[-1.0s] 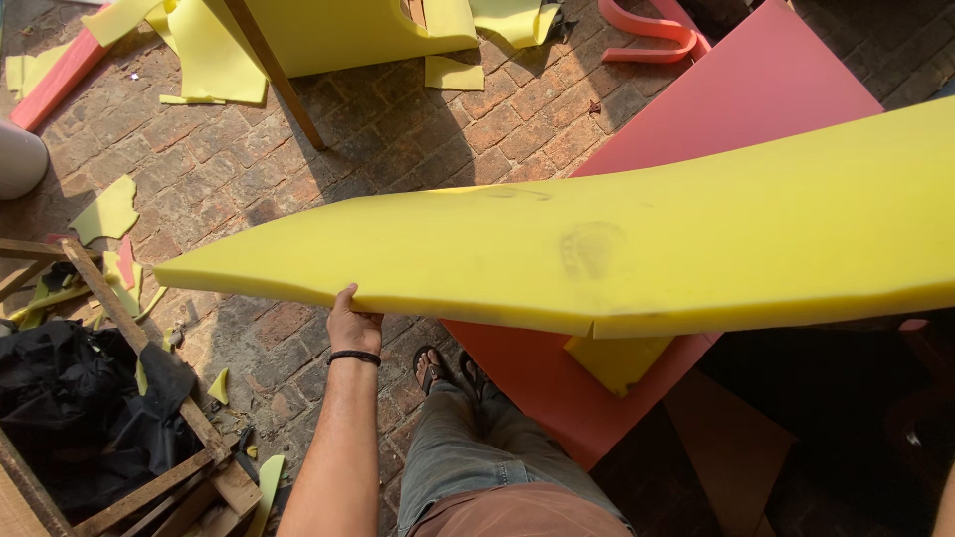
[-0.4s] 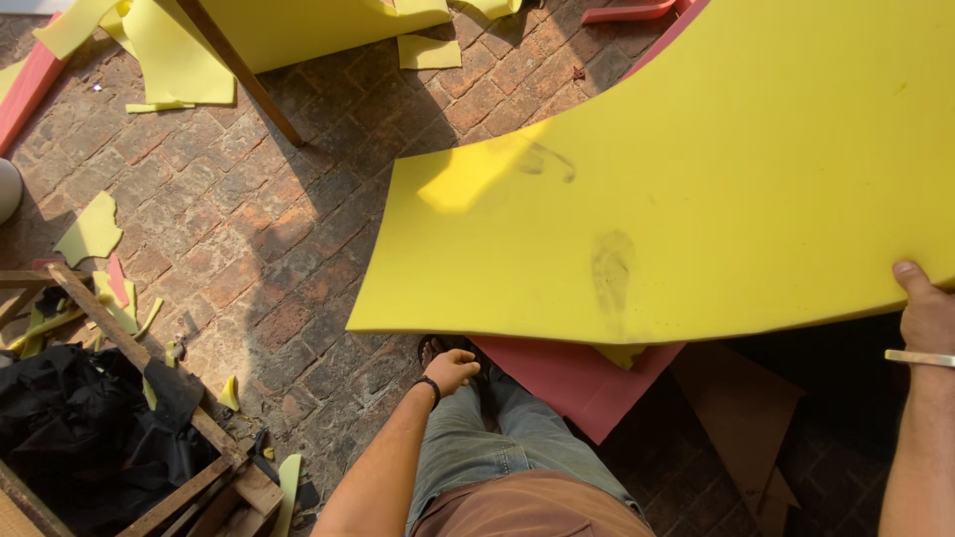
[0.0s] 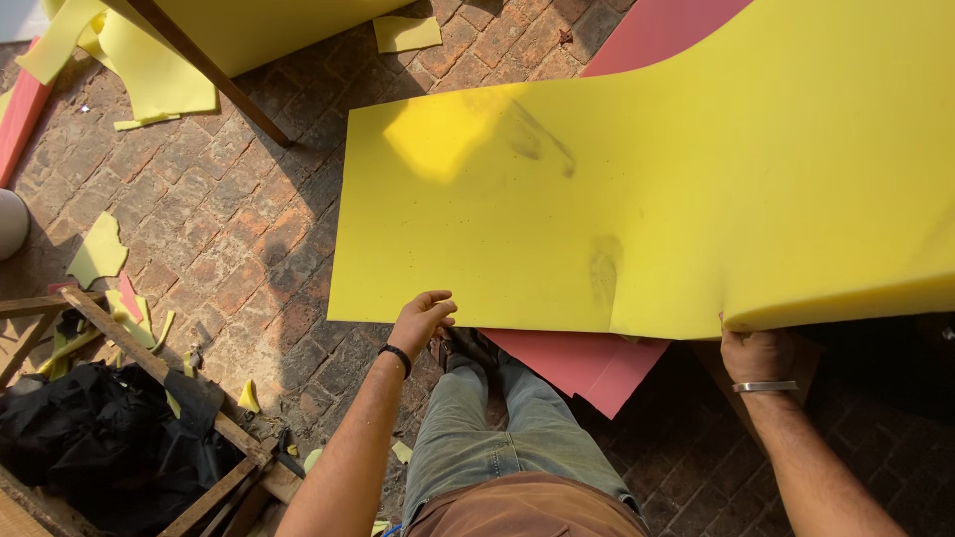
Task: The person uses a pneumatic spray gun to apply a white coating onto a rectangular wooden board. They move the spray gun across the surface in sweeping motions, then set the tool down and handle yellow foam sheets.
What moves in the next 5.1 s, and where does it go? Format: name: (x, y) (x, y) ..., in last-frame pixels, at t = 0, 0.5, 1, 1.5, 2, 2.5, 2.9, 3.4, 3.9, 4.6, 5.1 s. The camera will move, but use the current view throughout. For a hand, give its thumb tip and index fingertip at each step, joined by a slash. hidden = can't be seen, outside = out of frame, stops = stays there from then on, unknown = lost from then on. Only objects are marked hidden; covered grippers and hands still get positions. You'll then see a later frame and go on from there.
large yellow foam sheet: (716, 194) (631, 242) (591, 230) (590, 219) (588, 209) (575, 205) (572, 206) (551, 202) (554, 186) (555, 200) (552, 204)
left hand: (450, 304)/(448, 296) (595, 282)/(541, 188) (515, 305)/(467, 232) (507, 300)/(458, 237) (508, 295)/(462, 234) (497, 296)/(448, 238) (498, 297)/(450, 239) (484, 290)/(437, 233) (472, 285)/(430, 235) (465, 320)/(471, 277) (455, 313)/(474, 284)
right hand: (724, 314)/(743, 308) (667, 352)/(656, 332) (655, 397)/(648, 365) (617, 358)/(620, 336) (567, 346)/(566, 324) (561, 342)/(558, 323) (564, 337)/(569, 308) (571, 261)/(598, 222) (563, 266)/(581, 222) (549, 292)/(559, 245) (538, 301)/(553, 262)

